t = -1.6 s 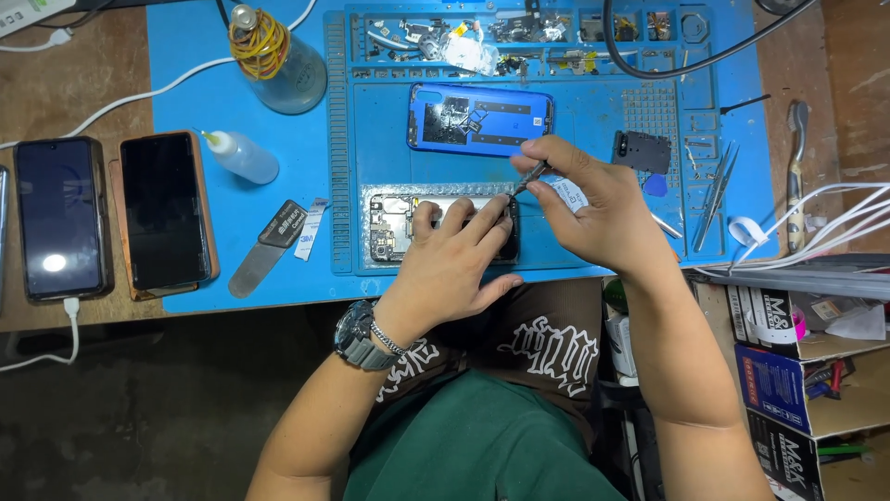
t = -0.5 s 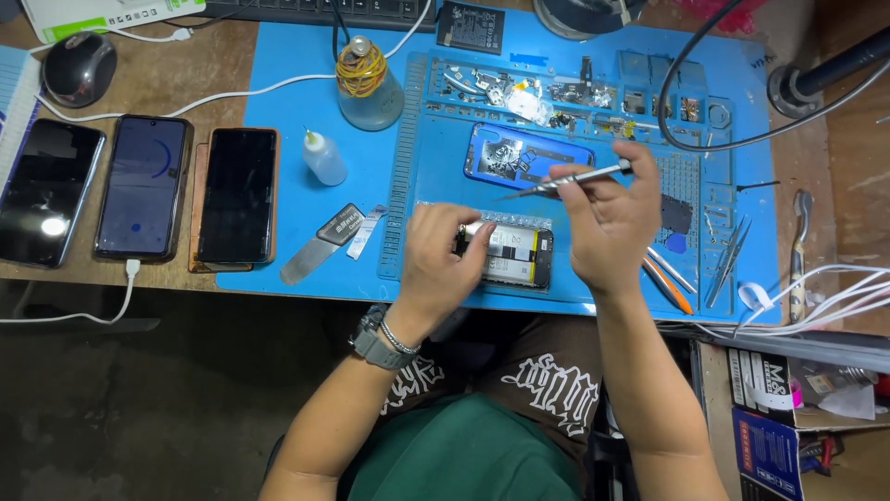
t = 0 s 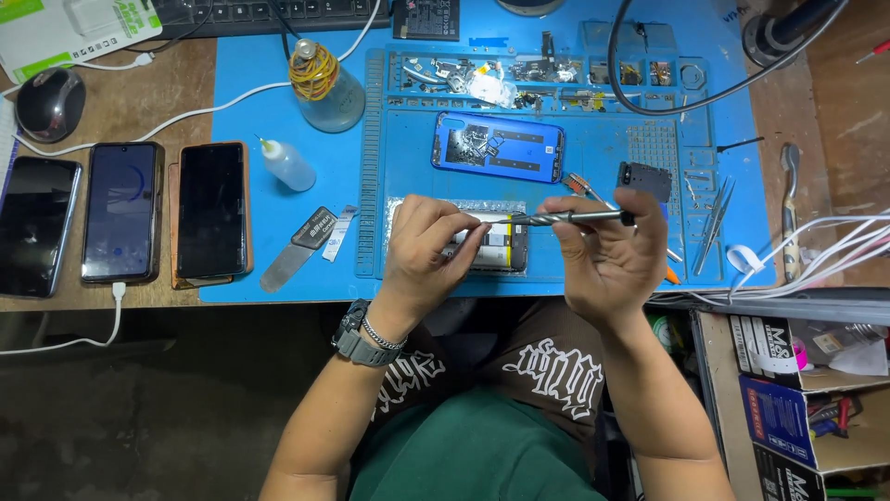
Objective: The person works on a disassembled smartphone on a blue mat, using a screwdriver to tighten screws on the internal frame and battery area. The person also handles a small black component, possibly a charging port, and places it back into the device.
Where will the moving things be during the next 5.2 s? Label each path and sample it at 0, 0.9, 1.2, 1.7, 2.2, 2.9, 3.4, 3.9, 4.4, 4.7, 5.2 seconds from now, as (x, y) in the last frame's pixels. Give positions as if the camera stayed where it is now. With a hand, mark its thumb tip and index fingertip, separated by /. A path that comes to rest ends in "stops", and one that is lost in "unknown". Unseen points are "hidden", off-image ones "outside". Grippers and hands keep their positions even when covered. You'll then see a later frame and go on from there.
precision screwdriver: (559, 218) (555, 255) (545, 257) (536, 262) (538, 268) (601, 249) (595, 260) (577, 263) (566, 262) (548, 267) (550, 277)
left hand: (483, 223)/(478, 224) (499, 280)/(510, 257) (495, 277)/(508, 259) (496, 281)/(507, 261) (447, 142)/(450, 145) (493, 208)/(495, 212) (525, 258)/(539, 246) (519, 284)/(532, 253) (500, 287)/(511, 259) (490, 250)/(499, 244) (448, 147)/(450, 149)
right hand: (555, 226)/(619, 189) (557, 259)/(582, 222) (547, 262)/(557, 232) (533, 267)/(516, 256) (538, 273)/(527, 260) (604, 259)/(651, 220) (602, 267)/(643, 233) (585, 267)/(603, 237) (562, 265)/(572, 236) (558, 276)/(539, 270) (560, 284)/(547, 276)

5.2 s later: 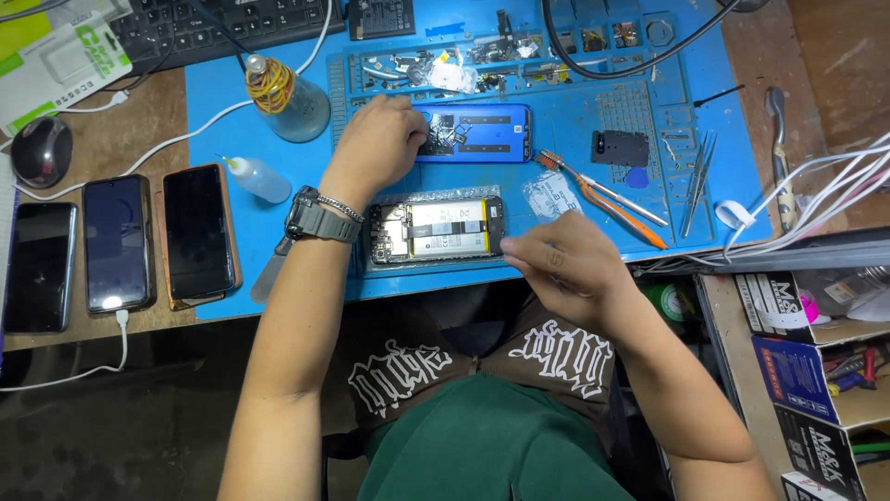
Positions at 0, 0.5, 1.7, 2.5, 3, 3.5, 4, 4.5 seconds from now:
precision screwdriver: (510, 252) (514, 245) (525, 198) (497, 186) (497, 180) (492, 180) (507, 175) (493, 172)
left hand: (416, 137)/(418, 139) (464, 205)/(461, 208) (489, 230)/(482, 208) (471, 236)/(486, 220) (471, 239)/(486, 219) (469, 241)/(486, 218) (462, 244)/(475, 222) (442, 242)/(455, 231)
right hand: (524, 259)/(504, 251) (516, 249)/(506, 232) (531, 201)/(539, 159) (503, 180)/(489, 151) (488, 183)/(474, 155) (486, 187)/(474, 148) (508, 181)/(516, 139) (504, 178)/(501, 143)

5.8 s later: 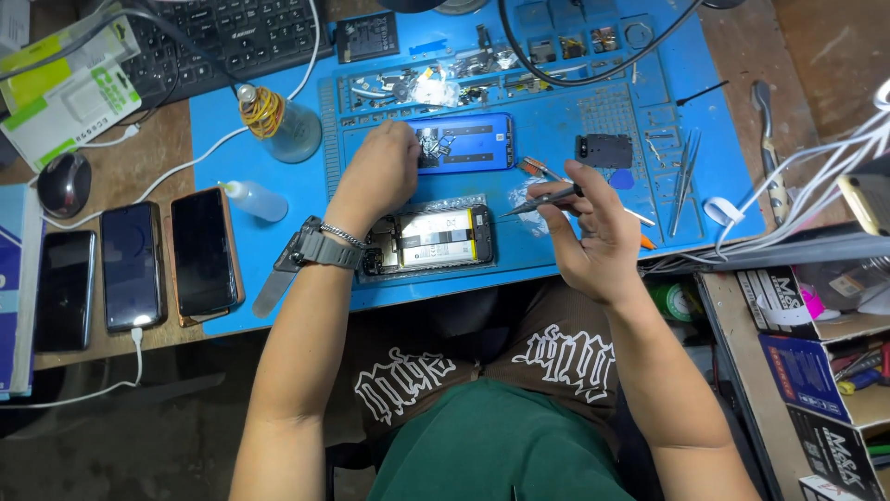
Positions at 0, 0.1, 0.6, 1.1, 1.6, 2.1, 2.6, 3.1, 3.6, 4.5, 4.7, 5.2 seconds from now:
precision screwdriver: (544, 200) (544, 199) (533, 211) (521, 219) (510, 221) (514, 221) (516, 229) (509, 232) (518, 212) (491, 210) stops
left hand: (410, 150)/(412, 156) (401, 145)/(406, 150) (468, 232)/(484, 214) (475, 237)/(490, 220) (474, 239)/(491, 224) (479, 243)/(484, 223) (472, 237)/(480, 214) (472, 241)/(481, 215) (477, 259)/(475, 221) (401, 175)/(407, 174) (416, 160)/(419, 159) (417, 159)/(415, 160)
right hand: (548, 205)/(575, 161) (548, 206)/(574, 161) (534, 213)/(560, 163) (524, 222)/(540, 182) (510, 219)/(517, 182) (521, 222)/(535, 180) (523, 237)/(542, 198) (518, 240)/(530, 203) (525, 214)/(529, 176) (500, 207)/(483, 185) (498, 210)/(481, 186) (493, 211)/(468, 184)

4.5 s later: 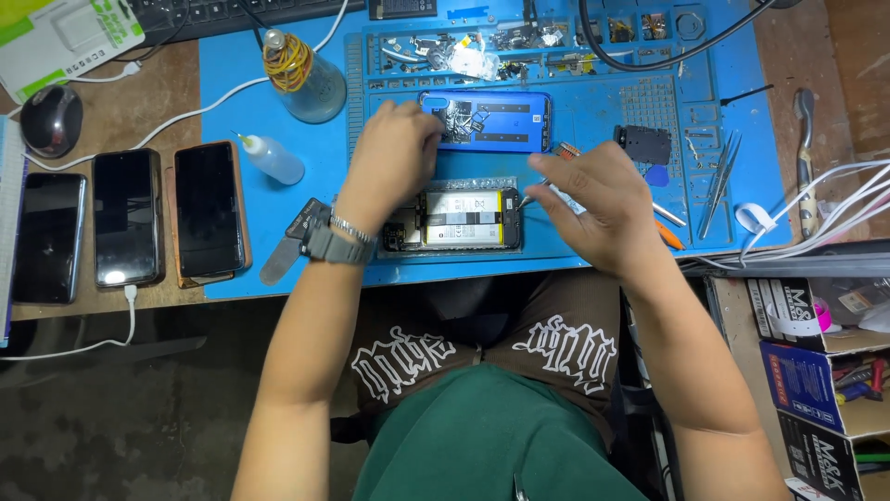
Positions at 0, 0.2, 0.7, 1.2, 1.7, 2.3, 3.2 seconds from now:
precision screwdriver: (537, 191) (535, 195) (536, 190) (531, 193) (561, 180) (559, 206) (550, 211)
left hand: (428, 145)/(435, 146) (445, 131)/(448, 130) (446, 131)/(443, 131) (444, 132)/(441, 138) (441, 148)/(459, 136) (503, 221)/(523, 200) (494, 226)/(510, 208)
right hand: (544, 188)/(533, 164) (542, 192)/(532, 164) (538, 192)/(520, 160) (537, 196)/(514, 167) (568, 183)/(583, 140) (569, 207)/(592, 159) (559, 213)/(585, 173)

